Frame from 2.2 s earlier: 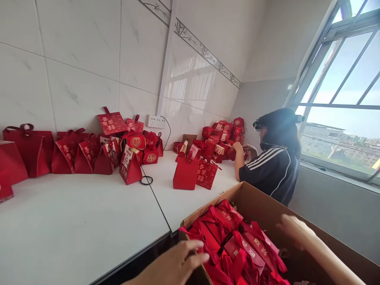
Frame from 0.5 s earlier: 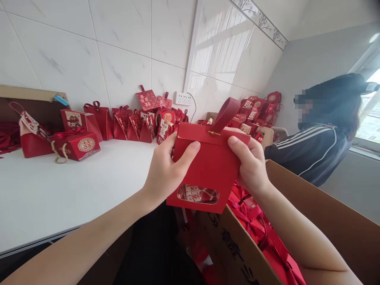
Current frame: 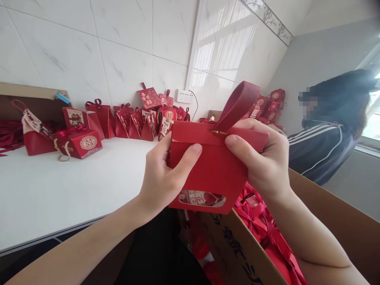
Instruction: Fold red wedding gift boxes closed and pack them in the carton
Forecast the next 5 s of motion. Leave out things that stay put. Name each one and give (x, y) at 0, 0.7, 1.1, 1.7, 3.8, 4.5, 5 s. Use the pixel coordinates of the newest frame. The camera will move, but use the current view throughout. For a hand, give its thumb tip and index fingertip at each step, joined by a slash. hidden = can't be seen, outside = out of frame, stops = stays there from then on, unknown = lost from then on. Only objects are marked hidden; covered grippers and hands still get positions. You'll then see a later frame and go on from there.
red gift box with window and strap: (213, 166) (199, 200) (198, 200) (197, 205) (348, 218) hidden hidden
left hand: (199, 144)/(195, 142) (198, 144)/(191, 146) (195, 155)/(205, 143) (198, 157)/(206, 146) (200, 169)/(200, 168) (187, 173)/(188, 176) (184, 174)/(187, 177)
right hand: (229, 135)/(222, 134) (202, 157)/(201, 162) (199, 159)/(197, 162) (205, 162)/(204, 171) outside unknown

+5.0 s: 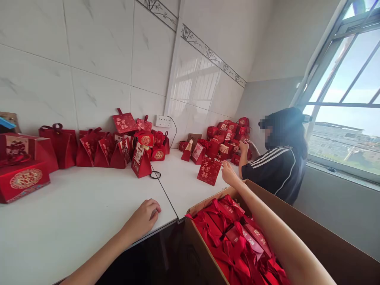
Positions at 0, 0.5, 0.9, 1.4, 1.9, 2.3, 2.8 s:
red gift box with gold characters and strap: (209, 170) (183, 187) (167, 222) (149, 214) (147, 216) (158, 203) (193, 209)
left hand: (157, 211)/(161, 214) (154, 196)/(156, 187) (171, 210)/(170, 193) (150, 200)/(148, 195) (154, 184)/(159, 183) (146, 205)/(145, 183) (176, 201)/(175, 191)
right hand: (226, 171)/(221, 164) (199, 171)/(196, 173) (179, 190)/(170, 185) (160, 191)/(157, 191) (157, 193)/(156, 193) (174, 181)/(175, 182) (203, 201)/(201, 206)

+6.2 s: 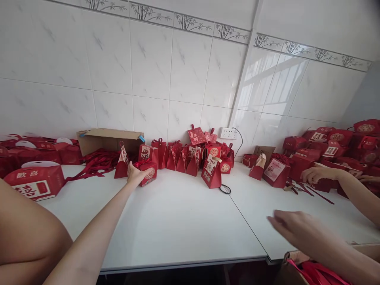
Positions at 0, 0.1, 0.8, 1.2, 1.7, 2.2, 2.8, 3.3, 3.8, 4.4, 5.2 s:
red gift box with ribbon bow and rope handles: (144, 173) (146, 173) (188, 185) (195, 185) (196, 184) (194, 184) (188, 188) (188, 189) (192, 194) (193, 193) (194, 191)
left hand: (151, 168)/(131, 161) (151, 170)/(133, 162) (172, 171)/(173, 172) (186, 182)/(185, 176) (188, 191)/(187, 176) (181, 177)/(177, 173) (187, 185)/(186, 187) (188, 183)/(187, 187) (191, 188)/(191, 191) (185, 181)/(184, 184) (184, 185)/(178, 189)
right hand: (260, 220)/(272, 230) (250, 218)/(260, 228) (186, 192)/(198, 172) (200, 192)/(203, 171) (196, 194)/(193, 181) (194, 191)/(190, 191) (190, 197)/(187, 198) (190, 200)/(185, 202) (202, 188)/(199, 188) (198, 187)/(194, 187) (202, 180)/(200, 189)

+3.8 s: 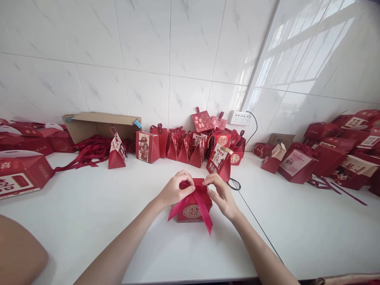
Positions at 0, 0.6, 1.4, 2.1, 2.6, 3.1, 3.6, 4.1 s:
left hand: (194, 186)/(194, 189) (187, 178)/(185, 181) (185, 183)/(178, 188) (190, 186)/(180, 189) (191, 185)/(190, 185) (195, 190)/(194, 194) (196, 191)/(195, 194) (195, 184)/(192, 181)
right hand: (208, 188)/(204, 187) (202, 184)/(197, 185) (207, 177)/(205, 187) (196, 191)/(189, 188) (194, 201)/(192, 205) (192, 209)/(188, 214) (204, 213)/(202, 211) (202, 180)/(208, 191)

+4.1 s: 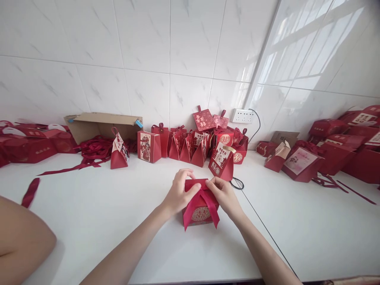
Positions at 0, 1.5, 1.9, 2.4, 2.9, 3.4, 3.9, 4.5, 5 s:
red gift box with ribbon bow and rope handles: (199, 203) (197, 196) (197, 196) (197, 195) (202, 197) (199, 191) (198, 192) stops
left hand: (197, 184)/(194, 181) (190, 179)/(185, 188) (187, 179)/(181, 188) (199, 185)/(187, 180) (200, 199)/(197, 180) (188, 175)/(190, 176) (181, 182)/(186, 178) (190, 181)/(186, 181) (190, 186)/(189, 181)
right hand: (205, 179)/(210, 190) (197, 198)/(190, 193) (201, 205)/(194, 210) (197, 213)/(196, 214) (208, 207)/(211, 168) (204, 205)/(206, 169) (204, 207)/(204, 171) (202, 210)/(202, 173) (202, 210)/(202, 173)

